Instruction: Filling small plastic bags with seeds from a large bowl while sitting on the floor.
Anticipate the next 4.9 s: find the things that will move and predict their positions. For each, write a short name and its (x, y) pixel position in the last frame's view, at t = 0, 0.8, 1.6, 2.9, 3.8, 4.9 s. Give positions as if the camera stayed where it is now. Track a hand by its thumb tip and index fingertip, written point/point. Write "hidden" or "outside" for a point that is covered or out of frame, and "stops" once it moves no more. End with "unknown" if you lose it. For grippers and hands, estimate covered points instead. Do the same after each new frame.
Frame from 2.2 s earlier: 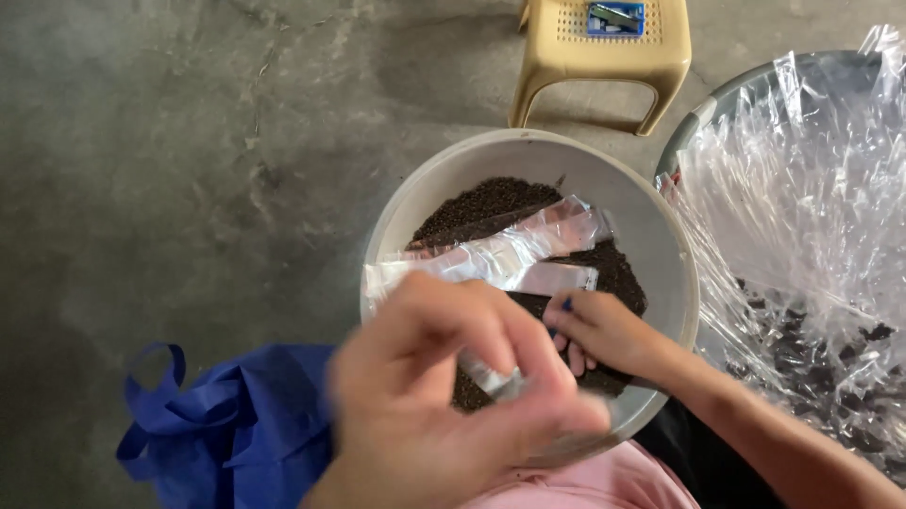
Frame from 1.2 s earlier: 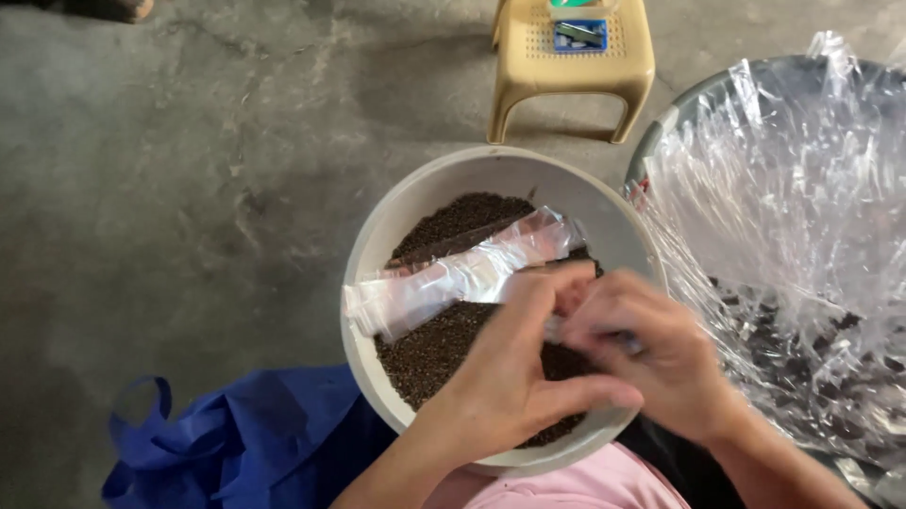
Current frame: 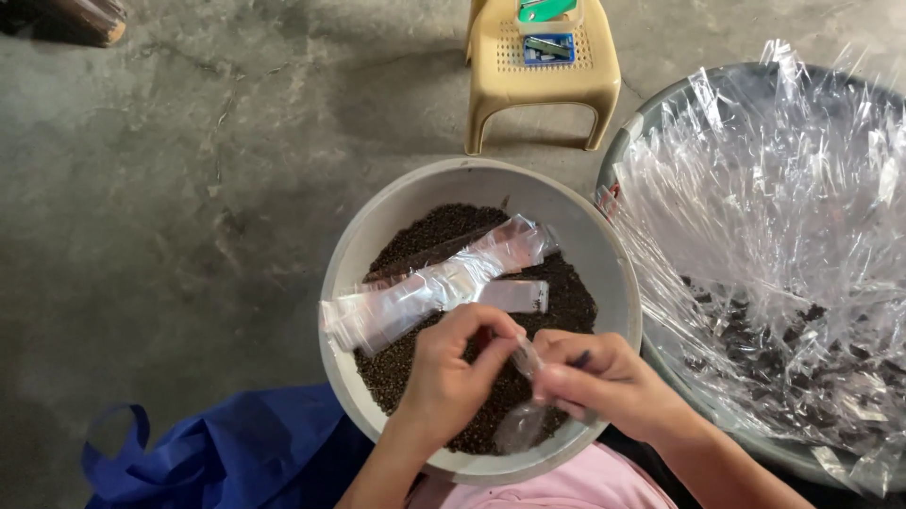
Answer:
small blue plastic spoon: (578, 362) hidden (514, 303) (729, 267) (589, 299) hidden
small clear plastic bag: hidden hidden (495, 364) (586, 293) (551, 316) hidden
left hand: (513, 345)/(514, 338) (552, 244)/(555, 247) (486, 449)/(416, 431) (520, 332)/(531, 342) (535, 353)/(526, 330) (557, 271)/(565, 269)
right hand: (547, 375)/(545, 400) (742, 310)/(749, 308) (507, 320)/(509, 331) (675, 253)/(678, 257) (559, 310)/(548, 293) (789, 278)/(751, 292)

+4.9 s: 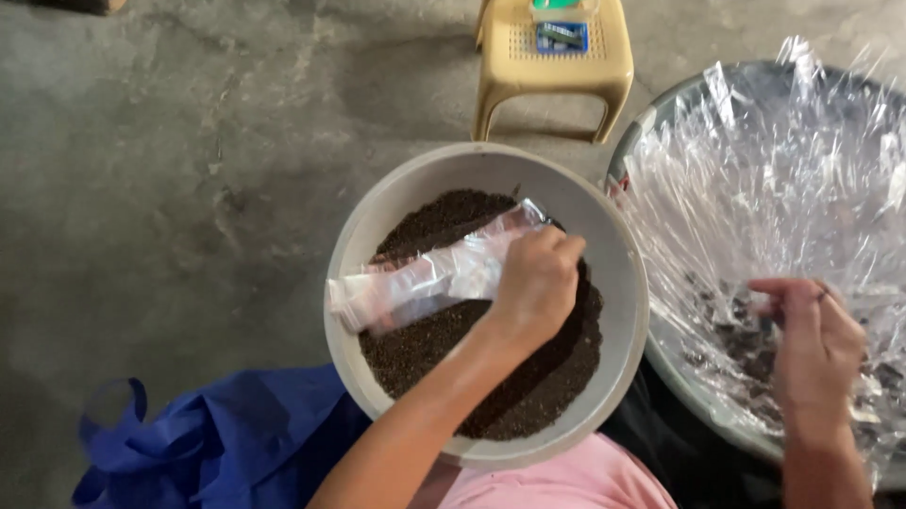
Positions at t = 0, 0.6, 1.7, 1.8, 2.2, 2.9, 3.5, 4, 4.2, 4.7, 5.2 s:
small blue plastic spoon: hidden (513, 320) (749, 257) (720, 296) hidden hidden (761, 303) (669, 277) (695, 264) (654, 308) hidden
small clear plastic bag: hidden (473, 393) (613, 296) (596, 302) (552, 323) (531, 350) hidden hidden hidden hidden hidden
small clear plastic bag: hidden hidden hidden hidden hidden hidden hidden hidden hidden (570, 262) (533, 350)
left hand: (564, 264)/(572, 262) (528, 431)/(428, 396) (549, 339)/(561, 358) (529, 307)/(545, 315) (533, 338)/(557, 324) (545, 354)/(540, 324) (506, 280)/(526, 264) (497, 280)/(521, 271) (550, 265)/(554, 276) (569, 275)/(567, 272) (529, 404)/(487, 392)
right hand: (798, 278)/(757, 291) (512, 337)/(504, 339) (699, 252)/(704, 245) (661, 279)/(662, 290) (571, 292)/(551, 273) (560, 338)/(559, 331) (732, 280)/(740, 282) (663, 281)/(675, 262) (677, 272)/(699, 243) (669, 273)/(629, 293) (532, 330)/(509, 314)

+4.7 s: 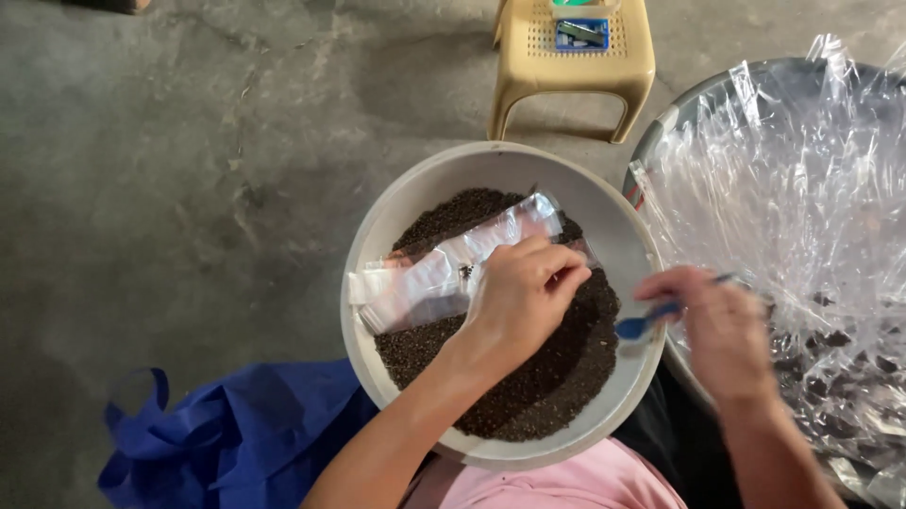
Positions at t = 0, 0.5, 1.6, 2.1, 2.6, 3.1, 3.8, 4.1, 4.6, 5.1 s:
small blue plastic spoon: (668, 308) hidden hidden (566, 428) (575, 384) (584, 344) (818, 314) (599, 299) (555, 307) (572, 298)
small clear plastic bag: (583, 260) (546, 347) (553, 337) (510, 373) (519, 314) (538, 324) hidden hidden hidden hidden
small clear plastic bag: hidden hidden hidden hidden hidden hidden hidden (581, 267) (536, 282) (544, 306)
left hand: (582, 273)/(581, 270) (543, 397)/(502, 384) (603, 374)/(580, 312) (510, 298)/(509, 258) (518, 316)/(517, 289) (527, 299)/(527, 309) (580, 272)/(586, 271) (576, 272)/(586, 257) (537, 269)/(533, 245) (560, 277)/(557, 255)
right hand: (684, 273)/(642, 293) (544, 328)/(520, 312) (551, 366)/(527, 304) (567, 417)/(519, 412) (526, 348)/(526, 337) (545, 338)/(544, 325) (799, 304)/(797, 289) (594, 296)/(581, 251) (553, 289)/(542, 302) (577, 282)/(562, 282)

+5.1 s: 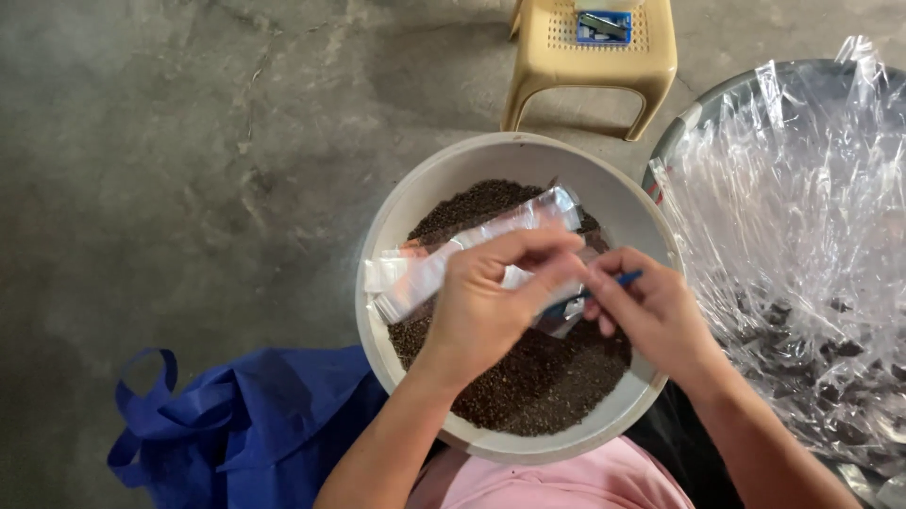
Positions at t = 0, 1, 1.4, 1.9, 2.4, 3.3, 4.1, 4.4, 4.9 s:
small blue plastic spoon: (592, 293) hidden hidden (545, 308) (660, 285) (694, 310) (612, 262) (627, 276) (630, 297)
small clear plastic bag: (566, 300) hidden hidden (484, 317) (581, 356) (605, 306) (597, 246) (578, 290) (574, 296)
left hand: (589, 269)/(587, 247) (584, 334)/(590, 318) (601, 374)/(607, 358) (461, 399)/(359, 386) (592, 382)/(582, 357) (665, 375)/(645, 255) (568, 318)/(593, 311) (560, 283)/(574, 269) (576, 345)/(582, 289)
right hand: (598, 277)/(582, 276) (547, 310)/(531, 285) (563, 330)/(536, 297) (543, 304)/(523, 288) (681, 249)/(649, 273) (617, 310)/(620, 304) (591, 268)/(570, 273) (591, 277)/(592, 267) (588, 301)/(583, 287)

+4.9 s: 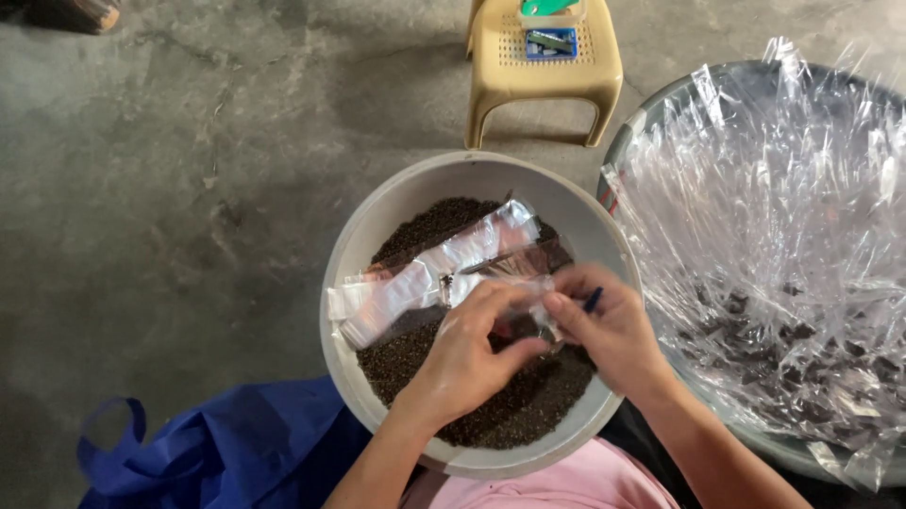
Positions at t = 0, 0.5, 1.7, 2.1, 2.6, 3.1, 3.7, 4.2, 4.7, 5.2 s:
small blue plastic spoon: (592, 300) (710, 325) (572, 289) (574, 296) (577, 304) (575, 337) (573, 382) (667, 344) (735, 315) (786, 294)
small clear plastic bag: (538, 303) (593, 258) hidden hidden hidden hidden hidden hidden hidden hidden
small clear plastic bag: hidden hidden (512, 283) (513, 400) (525, 377) (504, 321) (513, 349) (537, 310) (512, 291) hidden
left hand: (543, 351)/(544, 295) (505, 212)/(500, 223) (560, 283)/(557, 270) (563, 454)/(517, 426) (568, 390)/(532, 357) (556, 337)/(526, 310) (501, 310)/(514, 279) (536, 334)/(529, 314) (486, 279)/(496, 274) (560, 258)/(564, 252)
right hand: (552, 306)/(547, 293) (674, 307)/(673, 307) (544, 298)/(531, 291) (525, 311)/(517, 312) (582, 287)/(571, 305) (525, 328)/(492, 289) (537, 373)/(527, 300) (547, 311)/(546, 292) (542, 333)/(538, 333) (760, 289)/(779, 273)

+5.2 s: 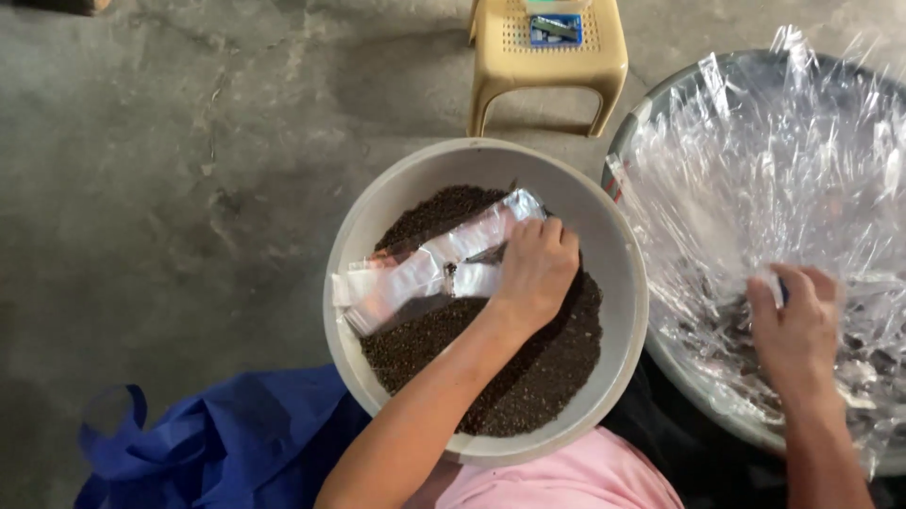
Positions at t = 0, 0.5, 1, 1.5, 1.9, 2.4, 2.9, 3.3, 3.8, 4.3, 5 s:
small blue plastic spoon: (783, 290) (579, 285) (512, 306) (568, 309) (641, 312) (611, 327) (586, 339) (570, 347) (774, 289) (584, 306) (554, 290)
small clear plastic bag: hidden (554, 257) (512, 349) (525, 299) (554, 330) (528, 326) (541, 323) (531, 345) hidden hidden hidden
small clear plastic bag: hidden hidden (560, 268) (560, 268) (560, 268) (560, 268) (560, 268) (560, 268) (553, 281) (544, 300) (487, 386)
left hand: (559, 254)/(563, 248) (555, 271)/(561, 261) (491, 386)/(426, 356) (541, 329)/(510, 285) (577, 362)/(571, 312) (507, 322)/(523, 295) (541, 352)/(540, 324) (517, 310)/(522, 317) (604, 256)/(598, 224) (556, 280)/(561, 265) (519, 396)/(489, 387)
right hand: (756, 285)/(775, 269) (553, 294)/(536, 269) (510, 304)/(504, 322) (648, 293)/(609, 285) (581, 307)/(580, 306) (570, 329)/(552, 272) (548, 318)/(544, 308) (530, 342)/(522, 332) (752, 279)/(758, 278) (583, 301)/(567, 252) (561, 259)/(544, 283)

